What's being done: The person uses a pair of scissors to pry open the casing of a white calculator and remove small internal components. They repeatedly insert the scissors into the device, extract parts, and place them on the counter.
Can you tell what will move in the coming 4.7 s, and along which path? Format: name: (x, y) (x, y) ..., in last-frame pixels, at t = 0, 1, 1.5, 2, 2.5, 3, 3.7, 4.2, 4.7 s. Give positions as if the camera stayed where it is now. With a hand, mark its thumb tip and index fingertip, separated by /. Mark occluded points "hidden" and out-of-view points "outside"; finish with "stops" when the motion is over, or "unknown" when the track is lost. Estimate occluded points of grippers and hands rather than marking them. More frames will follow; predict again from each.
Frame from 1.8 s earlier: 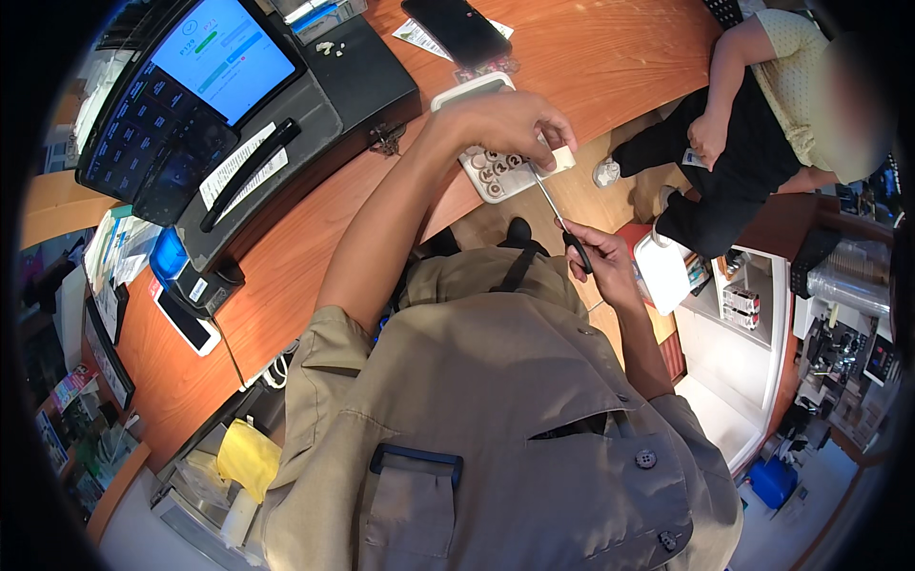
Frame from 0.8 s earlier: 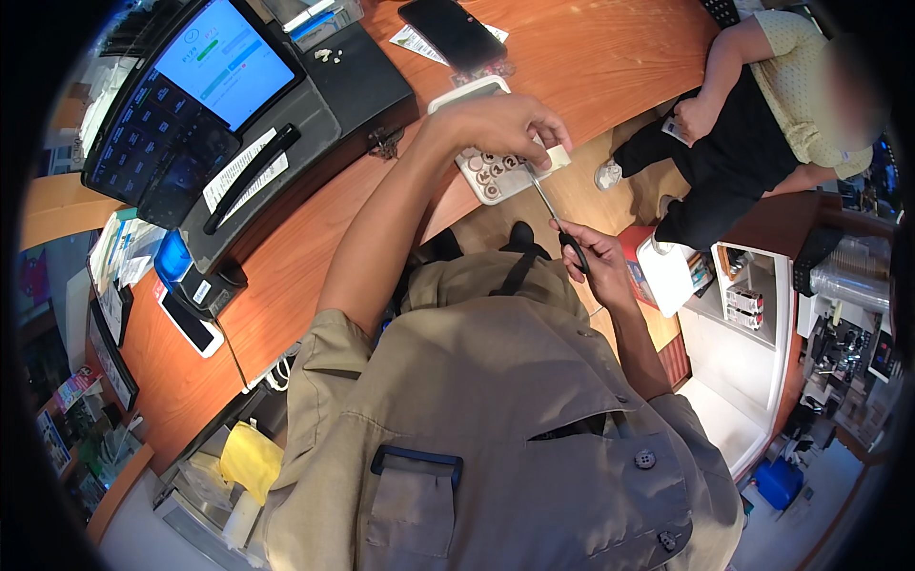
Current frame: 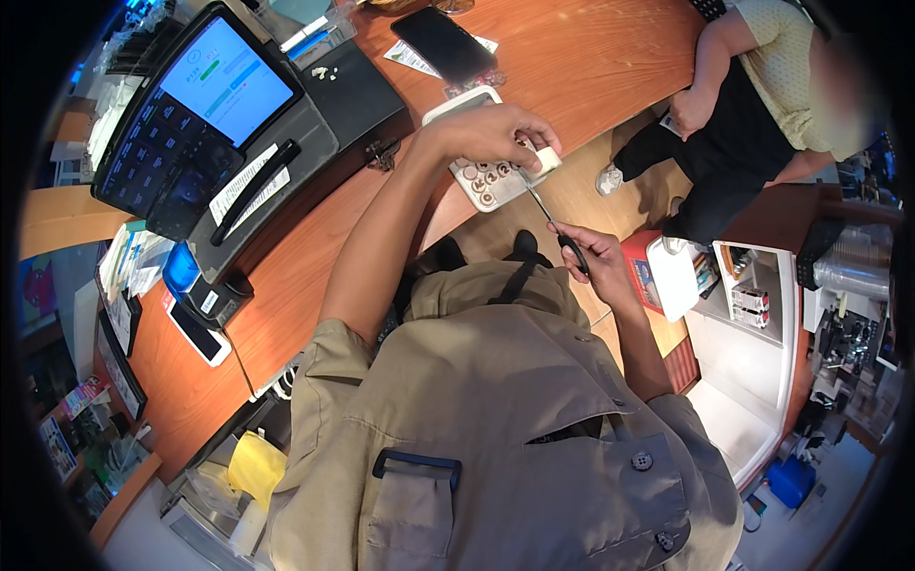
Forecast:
black-handled scissors: (558, 230) (583, 185) (544, 151) (555, 255) (540, 245) (541, 244) (548, 241) (575, 208) (567, 198)
roll of cream masking tape: (545, 157) (463, 112) (424, 95) stops
left hand: (535, 171)/(553, 155) (459, 83)/(462, 69) (489, 137)/(499, 106) (496, 191)/(513, 182) (492, 195)/(514, 181) (494, 197)/(515, 182) (491, 197)/(517, 170) (496, 174)/(511, 138) (484, 139)/(485, 103)
right hand: (561, 247)/(547, 224) (553, 202)/(573, 176) (528, 175)/(551, 144) (556, 282)/(544, 264) (534, 266)/(525, 245) (532, 265)/(525, 242) (541, 267)/(535, 233) (560, 232)/(560, 201) (545, 216)/(555, 194)

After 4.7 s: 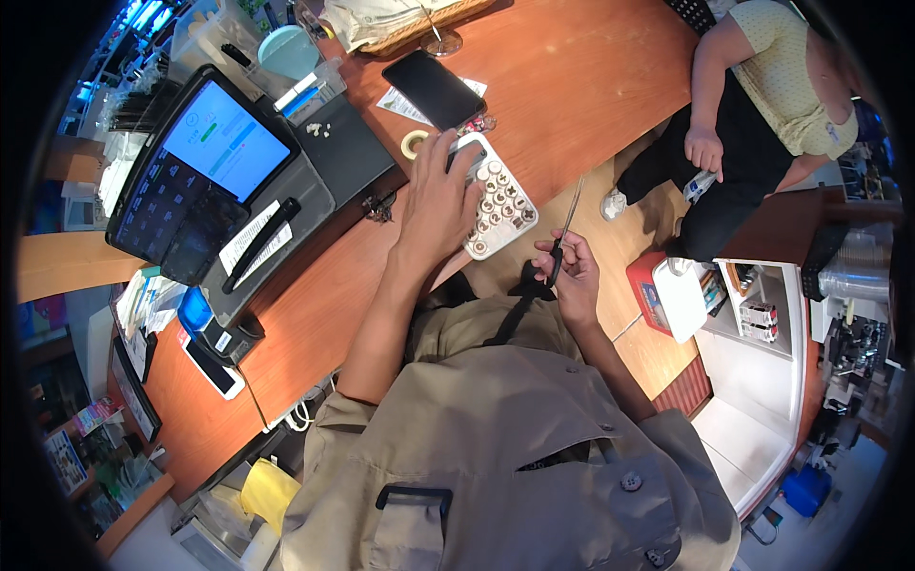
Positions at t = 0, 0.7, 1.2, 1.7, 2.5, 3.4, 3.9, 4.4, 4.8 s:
black-handled scissors: (562, 237) (579, 190) (557, 269) (550, 267) (557, 263) (567, 258) stops
left hand: (476, 185)/(475, 149) (463, 205)/(434, 171) (519, 235)/(521, 212) (520, 238)/(523, 210) (522, 238)/(527, 212) (517, 240)/(525, 210) (504, 248)/(520, 225) stops
right hand: (541, 256)/(551, 233) (554, 203)/(565, 184) (550, 282)/(547, 255) (538, 287)/(541, 253) (547, 284)/(549, 251) (563, 275)/(562, 249) (576, 285)/(569, 261) (576, 287)/(567, 262) (566, 282)/(559, 254)

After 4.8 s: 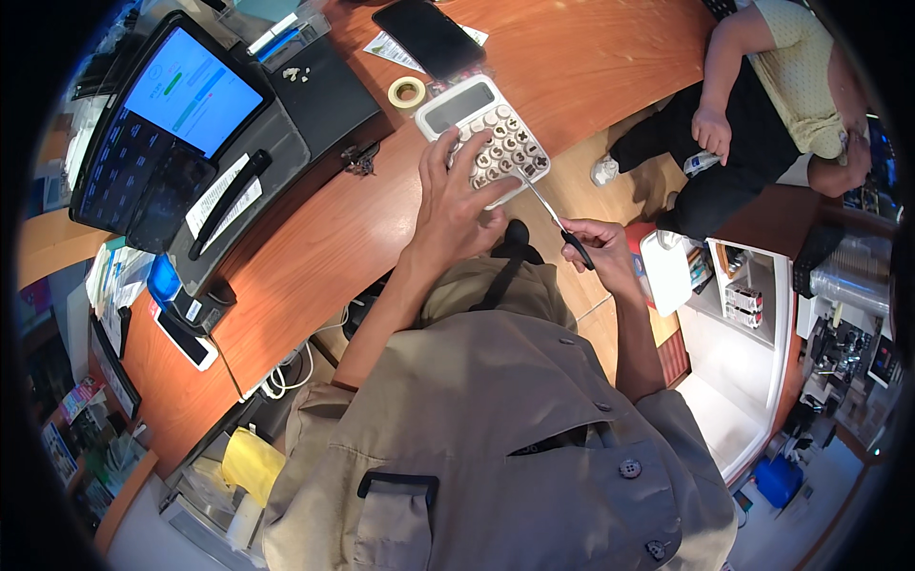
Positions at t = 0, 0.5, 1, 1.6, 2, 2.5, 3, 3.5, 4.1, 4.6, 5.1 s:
black-handled scissors: (562, 227) (557, 224) (585, 184) (550, 239) (558, 235) (554, 229) (551, 230) (550, 229) (556, 217) (520, 64) (590, 152)
white calculator: (482, 141) (483, 140) (483, 140) (478, 151) (478, 150) (479, 149) (480, 149) (479, 147) (479, 144) (478, 145) (507, 177)
left hand: (491, 208)/(515, 187) (489, 207)/(514, 187) (497, 208)/(492, 149) (455, 214)/(472, 155) (454, 217)/(476, 199) (450, 215)/(479, 200) (453, 218)/(476, 200) (453, 215)/(474, 199) (452, 215)/(480, 195) (457, 212)/(440, 161) (439, 171)/(427, 134)
right hand: (559, 248)/(553, 218) (555, 249)/(552, 217) (568, 208)/(572, 178) (554, 261)/(546, 232) (560, 253)/(553, 231) (554, 250)/(546, 228) (552, 251)/(542, 227) (550, 251)/(539, 224) (558, 236)/(549, 206) (519, 89)/(521, 70) (567, 167)/(583, 150)

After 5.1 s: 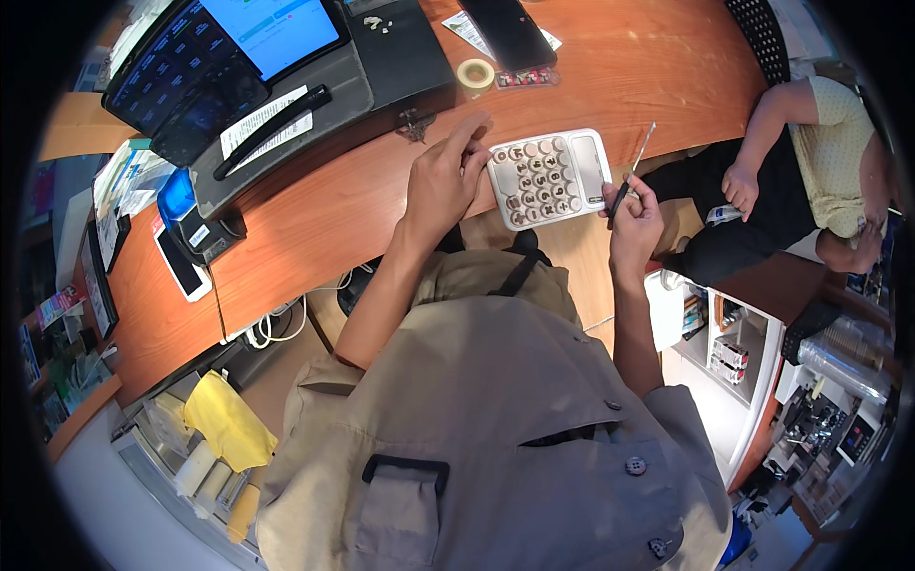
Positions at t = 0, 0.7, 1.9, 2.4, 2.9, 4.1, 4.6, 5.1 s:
black-handled scissors: (628, 177) (565, 226) (556, 220) (608, 198) (600, 124) (585, 204) (580, 200) (578, 199)
white calculator: (549, 178) (543, 179) (542, 172) (542, 175) (541, 175) (521, 201) stops
left hand: (485, 157)/(484, 119) (492, 169)/(499, 152) (493, 165)/(500, 147) (487, 166)/(496, 146) (490, 207)/(478, 173) (521, 149)/(517, 132) stops
right hand: (604, 185)/(621, 174) (572, 239)/(556, 226) (553, 242)/(547, 215) (600, 224)/(599, 194) (599, 149)/(602, 126) (593, 218)/(578, 206) (583, 215)/(571, 195) (578, 219)/(571, 196)

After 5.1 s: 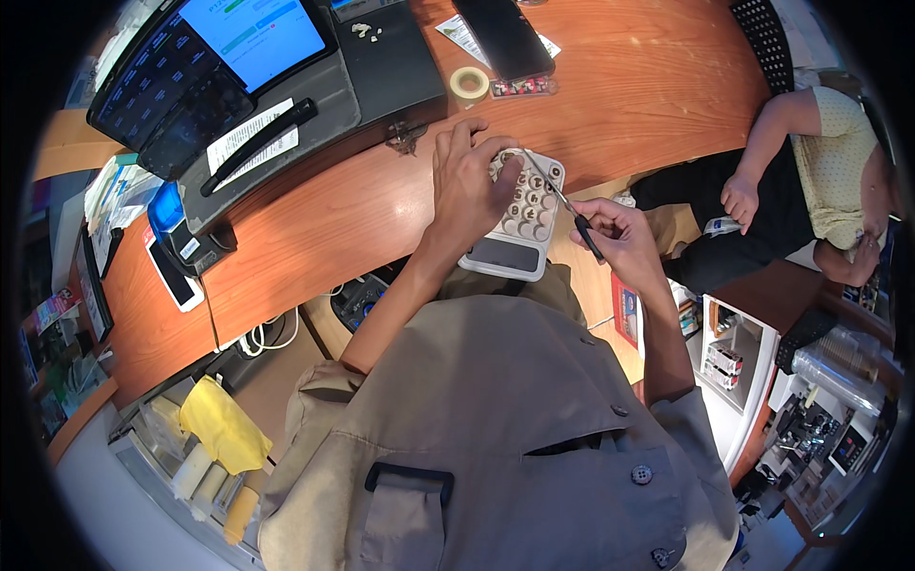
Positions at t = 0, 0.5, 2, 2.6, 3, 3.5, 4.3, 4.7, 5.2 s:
black-handled scissors: (573, 213) (599, 195) (591, 213) (578, 205) (570, 188) (606, 149) (583, 182) (576, 218) (583, 225)
left hand: (514, 162)/(512, 143) (514, 164)/(512, 142) (505, 166)/(493, 147) (524, 164)/(525, 158) (510, 139)/(508, 137) (441, 84)/(446, 65) (373, 35)/(384, 27) (370, 38)/(378, 29) (412, 64)/(402, 58)
right hand: (573, 233)/(566, 209) (605, 211)/(591, 192) (597, 238)/(577, 212) (596, 241)/(590, 191) (591, 223)/(580, 175) (611, 179)/(617, 144) (579, 211)/(586, 175) (571, 240)/(569, 209) (587, 243)/(573, 217)

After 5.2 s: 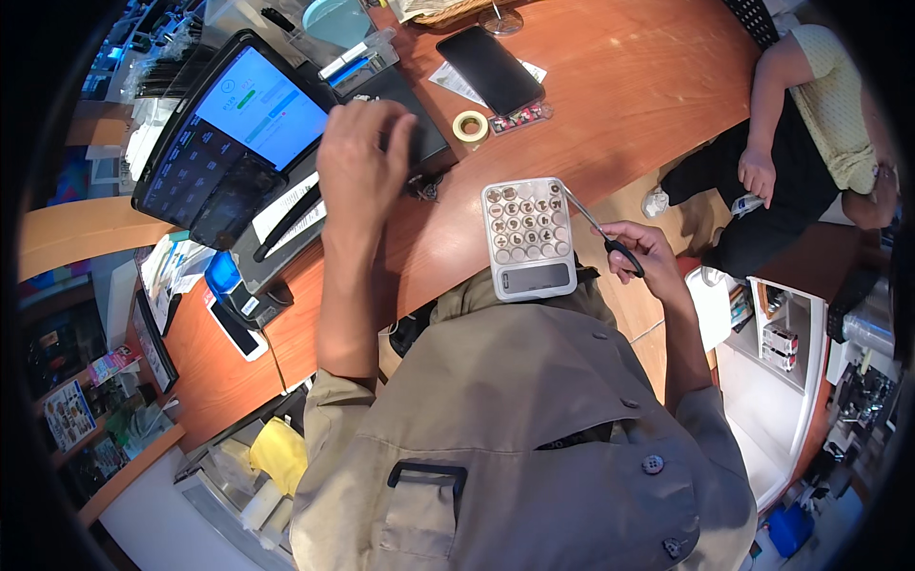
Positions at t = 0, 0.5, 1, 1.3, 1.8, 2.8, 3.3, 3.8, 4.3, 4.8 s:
black-handled scissors: (603, 236) (605, 224) (599, 221) (597, 216) (606, 217) (604, 215) (603, 211) (602, 211) (601, 210) (616, 199)
left hand: (412, 124)/(402, 121) (538, 219)/(540, 198) (534, 218)/(539, 195) unknown
right hand: (610, 252)/(594, 229) (612, 241)/(597, 224) (601, 239)/(588, 213) (606, 239)/(591, 208) (613, 238)/(594, 206) (616, 233)/(594, 207) (615, 228)/(592, 206) (610, 226)/(590, 204) (609, 222)/(589, 203) (621, 216)/(605, 191)

